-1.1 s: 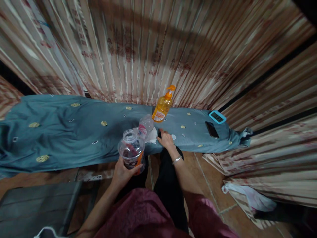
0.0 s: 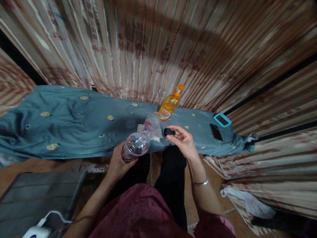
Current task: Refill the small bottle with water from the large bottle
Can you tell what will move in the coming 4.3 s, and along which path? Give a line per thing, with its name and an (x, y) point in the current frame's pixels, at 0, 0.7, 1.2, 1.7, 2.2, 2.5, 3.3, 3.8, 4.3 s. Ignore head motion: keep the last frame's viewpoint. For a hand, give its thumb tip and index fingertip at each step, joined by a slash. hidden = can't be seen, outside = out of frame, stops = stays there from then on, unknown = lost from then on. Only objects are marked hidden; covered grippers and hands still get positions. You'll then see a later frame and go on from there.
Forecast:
large clear bottle with orange label: (135, 146) (130, 143) (130, 143) (134, 146) (138, 146) (139, 147) (138, 152) (134, 151) (131, 146)
white bottle cap: hidden hidden (176, 136) (167, 137) (149, 131) (153, 131) (153, 140) (150, 140) (146, 138)
left hand: (135, 157)/(127, 142) (134, 156)/(124, 142) (135, 157)/(125, 143) (136, 158)/(126, 143) (139, 159)/(131, 143) (140, 161)/(132, 144) (135, 165)/(133, 147) (129, 163)/(129, 146) (126, 158)/(124, 143)
right hand: (164, 136)/(164, 129) (162, 130)/(165, 126) (172, 137)/(175, 133) (163, 134)/(164, 132) (145, 136)/(150, 127) (149, 136)/(153, 125) (154, 146)/(148, 135) (149, 146)/(149, 139) (143, 146)/(140, 129)

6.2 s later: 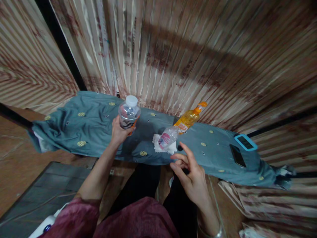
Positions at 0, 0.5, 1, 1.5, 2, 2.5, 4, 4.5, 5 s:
large clear bottle with orange label: (128, 118) (125, 105) stops
white bottle cap: (131, 104) (124, 91) (125, 90) stops
black bottle cap: (180, 147) (180, 147) (180, 147) (180, 148) (182, 127) (177, 125) stops
right hand: (172, 161)/(178, 143) (185, 189)/(190, 178) (183, 169)/(186, 163) (176, 146)/(179, 143) (179, 132)/(176, 124) (174, 128)/(175, 126) (171, 130)/(174, 127) (177, 128)/(174, 125) (178, 129)/(174, 127)

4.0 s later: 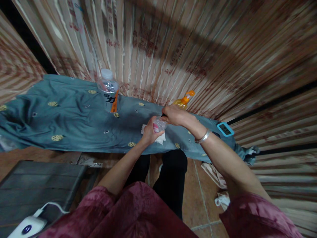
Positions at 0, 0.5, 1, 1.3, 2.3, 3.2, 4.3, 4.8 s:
right hand: (159, 120)/(162, 117) (165, 118)/(162, 115) (166, 119)/(162, 117) (161, 118)/(165, 116) (161, 117)/(165, 116) (160, 117)/(166, 117) (162, 119)/(164, 118) (162, 124)/(164, 120)

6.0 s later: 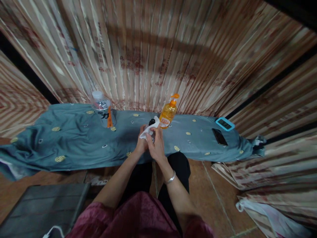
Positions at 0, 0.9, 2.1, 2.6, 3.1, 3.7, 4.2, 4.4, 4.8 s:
black bottle cap: hidden (154, 123) (149, 125) (150, 127) (144, 125) (144, 128) (137, 125) (129, 121) (145, 118)
small clear bottle with pink label: hidden (151, 135) (146, 135) (149, 136) (144, 136) (144, 140) (139, 139) (134, 136) (148, 136)
white paper tissue: (150, 130) (149, 131) (151, 138) (151, 139) (151, 140) (149, 139) (144, 153) (147, 143) (146, 144)
right hand: (146, 133)/(148, 130) (149, 126)/(151, 122) (152, 127)/(152, 126) unknown

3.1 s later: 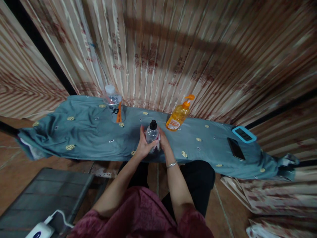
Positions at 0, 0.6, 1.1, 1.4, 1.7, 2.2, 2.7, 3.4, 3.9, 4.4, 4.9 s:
black bottle cap: (153, 125) (153, 128) (146, 124) (138, 119) (156, 117) (187, 123) (183, 119) stops
small clear bottle with pink label: (152, 136) (150, 140) (146, 138) (141, 135) (156, 137) (176, 136) (176, 130) stops
white paper tissue: (158, 141) (156, 140) (150, 155) (153, 145) (153, 147) (153, 147) (153, 147) (154, 143) (148, 142) (126, 127) (140, 135)
left hand: (158, 141)/(144, 125) (152, 143)/(141, 130) (152, 138)/(141, 128) (148, 134)/(137, 124) (161, 140)/(156, 125) (177, 147)/(172, 131) (164, 150)/(164, 138) (159, 153)/(160, 143) (135, 146)/(134, 139) (112, 149)/(111, 142) (110, 150)/(108, 145)
right hand: (153, 125)/(153, 123) (154, 126)/(153, 125) (149, 137)/(151, 136) (153, 135)/(155, 132) (152, 155)/(156, 134) unknown

